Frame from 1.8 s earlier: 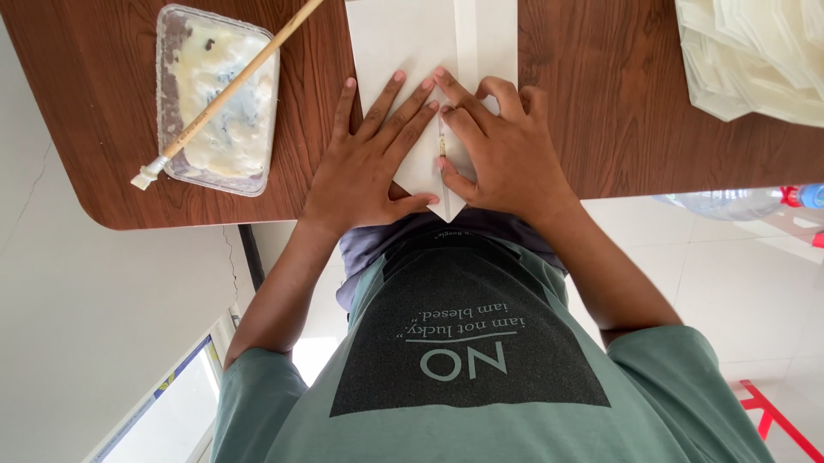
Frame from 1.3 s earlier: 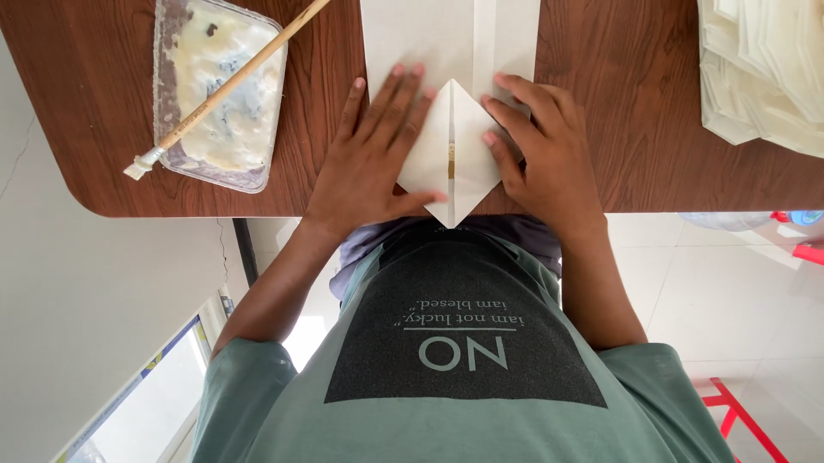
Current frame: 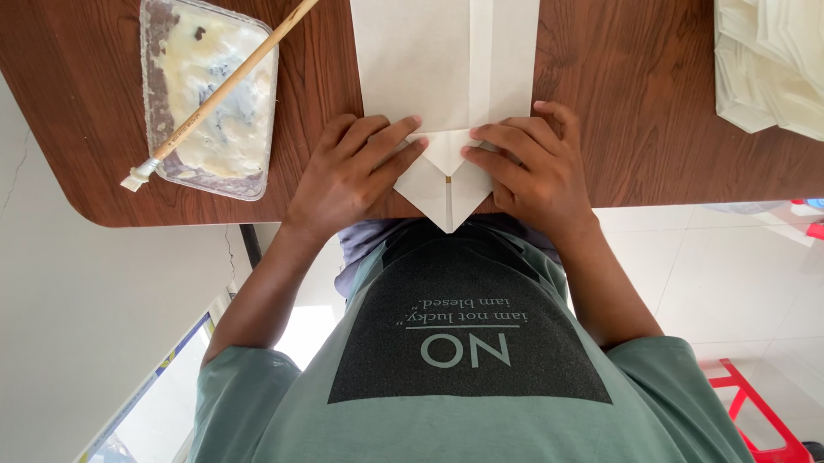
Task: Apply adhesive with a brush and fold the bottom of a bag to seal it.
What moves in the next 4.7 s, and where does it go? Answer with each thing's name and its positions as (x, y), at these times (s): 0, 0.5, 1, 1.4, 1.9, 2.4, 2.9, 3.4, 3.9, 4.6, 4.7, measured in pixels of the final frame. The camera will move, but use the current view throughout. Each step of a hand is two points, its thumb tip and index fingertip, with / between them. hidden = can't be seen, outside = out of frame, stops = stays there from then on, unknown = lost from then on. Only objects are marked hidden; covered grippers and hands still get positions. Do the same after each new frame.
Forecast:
wooden glue brush: (227, 87) (227, 87) (227, 87) (236, 99) (380, 154) (337, 140) (367, 142) (359, 191) (356, 211) (356, 221) (363, 222)
white paper bag: (445, 96) (446, 92) (457, 86) (466, 74) stops
clear plastic tub of glue: (210, 99) (210, 99) (210, 99) (210, 99) (210, 99) (211, 95) (218, 95) (231, 98) (227, 99) (224, 102) (231, 97)
left hand: (402, 151)/(419, 146) (399, 152)/(425, 139) (314, 133)/(327, 123) (181, 115)/(192, 100) (316, 192)/(251, 192) (307, 178)/(137, 141) (314, 174)/(131, 150) (325, 175)/(161, 168) (318, 178)/(157, 173) (314, 179)/(152, 171) (320, 176)/(163, 168)
right hand: (494, 140)/(470, 159) (494, 137)/(456, 125) (457, 120)/(424, 125) (316, 154)/(300, 139) (313, 166)/(319, 156) (292, 151)/(283, 143) (290, 150)/(288, 143) (295, 201)/(296, 189) (281, 219)/(296, 200) (285, 229)/(291, 211) (291, 232)/(301, 211)

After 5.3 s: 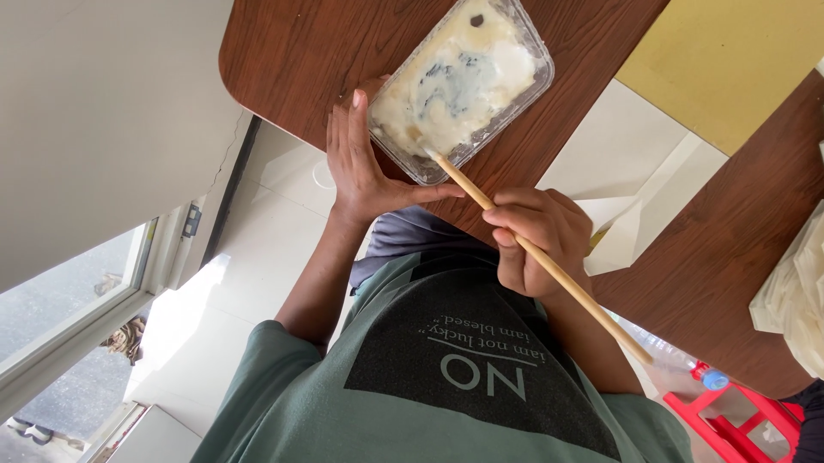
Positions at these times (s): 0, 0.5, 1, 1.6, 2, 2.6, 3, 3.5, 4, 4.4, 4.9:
wooden glue brush: (528, 244) (584, 268) (730, 253) (801, 388) outside outside (746, 331) (721, 345) (778, 317) (793, 312) (774, 314)
white paper bag: (626, 177) (626, 177) (626, 177) (626, 177) (609, 194) (625, 215) stops
left hand: (465, 188)/(358, 105) (466, 192)/(360, 101) (472, 182)/(367, 73) (531, 248)/(566, 261) (591, 258)/(612, 232) (634, 273)/(681, 235) (627, 270)/(686, 219) (617, 268)/(686, 212) (611, 265)/(683, 205) (612, 265)/(678, 201) (606, 263)/(678, 199)
right hand: (505, 229)/(495, 213) (548, 245)/(544, 229) (766, 264)/(736, 250) (821, 409)/(793, 388) outside outside (707, 307)/(679, 289) (650, 305)/(650, 291) (713, 283)/(702, 274) (711, 279)/(700, 265) (694, 256)/(691, 253)

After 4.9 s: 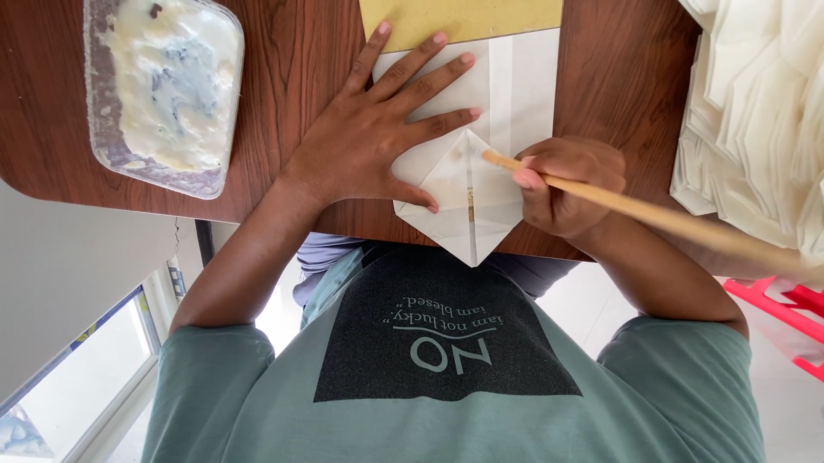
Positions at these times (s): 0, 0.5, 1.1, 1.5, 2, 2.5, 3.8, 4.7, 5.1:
wooden glue brush: (631, 207) (633, 218) (562, 287) (660, 152) (663, 120) (655, 103) (664, 132) (644, 198) (647, 179)
left hand: (446, 210)/(484, 109) (450, 215)/(483, 110) (449, 217)/(487, 130) (448, 213)/(484, 134) (447, 216)/(473, 134) (450, 219)/(473, 128) (447, 214)/(475, 120) stops
right hand: (520, 170)/(529, 165) (536, 184)/(544, 179) (508, 255)/(527, 224) (584, 160)/(564, 160) (578, 134)/(564, 131) (562, 116)/(559, 122) (569, 128)/(571, 126) (538, 173)/(546, 165) (544, 159)/(539, 159)

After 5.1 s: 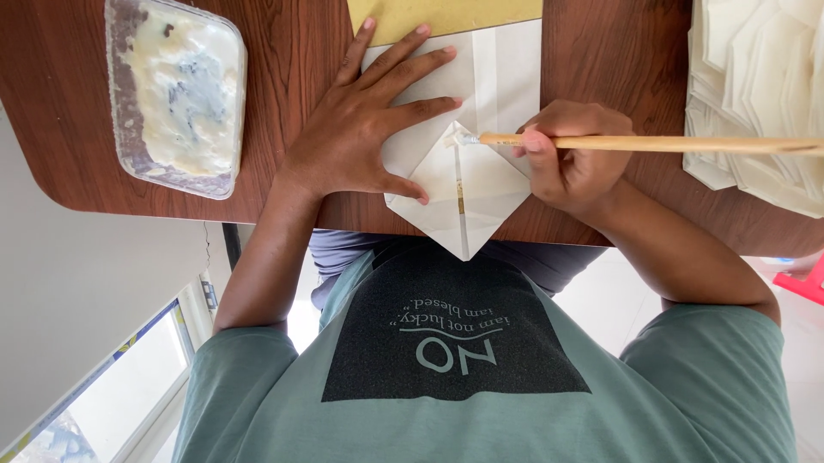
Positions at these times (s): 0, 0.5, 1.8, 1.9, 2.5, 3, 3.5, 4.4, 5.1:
wooden glue brush: (637, 143) (636, 129) (617, 64) (651, 76) (631, 104) (633, 150) (640, 96) (377, 161) (187, 87)
white paper bag: (460, 129) (459, 128) (460, 128) (461, 128) (460, 131) (460, 130) (456, 130) (432, 135) (432, 135)
left hand: (442, 203)/(463, 101) (442, 207)/(463, 102) (442, 206)/(463, 101) (443, 205)/(463, 101) (440, 204)/(461, 103) (439, 202)/(462, 103) (433, 205)/(461, 102) (274, 195)/(264, 204) (83, 135)/(99, 142)
right hand: (529, 132)/(527, 135) (494, 152)/(511, 147) (558, 73)/(556, 83) (571, 84)/(567, 89) (521, 129)/(522, 123) (531, 138)/(521, 142) (561, 104)/(560, 111) (351, 156)/(368, 106) (208, 32)/(194, 19)

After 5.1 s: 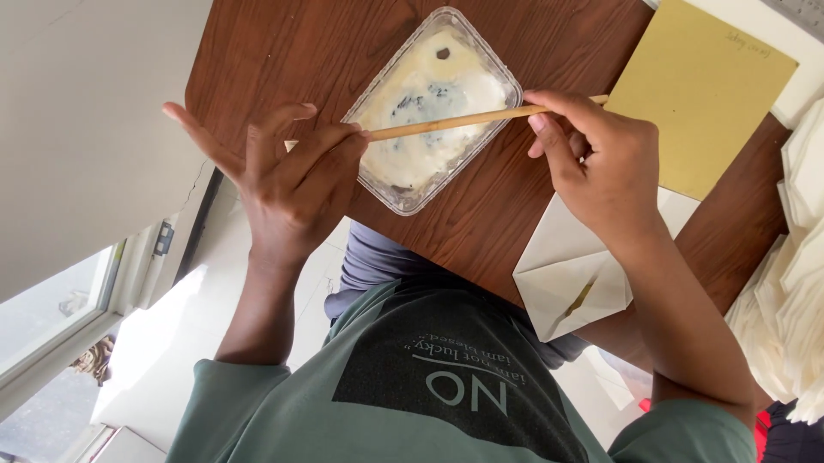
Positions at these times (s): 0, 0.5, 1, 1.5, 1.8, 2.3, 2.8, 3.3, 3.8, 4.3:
wooden glue brush: (448, 123) (432, 112) (416, 101) stops
white paper bag: (599, 244) (599, 244) (605, 259) (597, 257) (600, 255) (602, 255) (596, 257) (594, 256) (587, 254) (577, 255)
left hand: (365, 128)/(370, 138) (389, 168)/(389, 183) (573, 277)/(578, 267) (569, 269)/(571, 273) (569, 271)/(570, 277) (561, 261)/(568, 271) (570, 287)/(565, 288) (553, 299)/(579, 304) (536, 304)/(571, 301) (532, 328)/(562, 300)
right hand: (535, 116)/(526, 98) (571, 142)/(582, 103) (647, 289)/(649, 283) (629, 290)/(631, 291) (635, 292)/(631, 292) (615, 310)/(597, 310) (603, 309)/(584, 307) (577, 322)/(576, 308) (577, 317)/(590, 302) (563, 346)/(568, 336)

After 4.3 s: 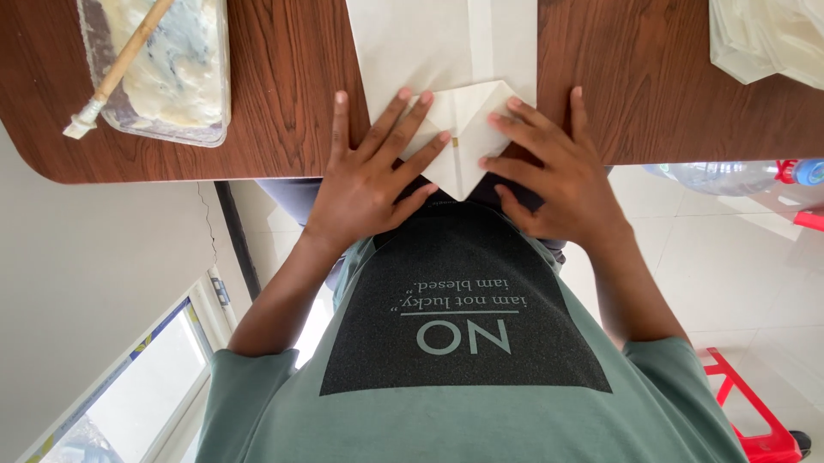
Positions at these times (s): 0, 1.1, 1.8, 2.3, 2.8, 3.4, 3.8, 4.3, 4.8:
wooden glue brush: (144, 31) (144, 31) (144, 31) outside (336, 74) (309, 111) (326, 113) (359, 126) (357, 110)
white paper bag: (447, 71) (440, 66) (432, 30) outside outside stops
clear plastic tub of glue: (157, 48) (157, 48) (157, 48) (157, 48) (157, 48) (174, 32) (140, 37) (131, 33) (126, 34)
left hand: (445, 183)/(450, 130) (402, 160)/(427, 137) (413, 141)/(406, 97) (93, 34)/(91, 33) (211, 129)/(121, 97) (254, 106)/(106, 96) (225, 103)/(82, 107) (212, 104)/(78, 101) (211, 107)/(54, 108)
right hand: (495, 183)/(485, 167) (485, 122)/(473, 124) (451, 137)/(454, 74) (358, 45)/(353, 42) (231, 75)/(247, 65) (215, 102)/(218, 88) (238, 112)/(239, 96) (247, 121)/(257, 117) (267, 105)/(270, 90)

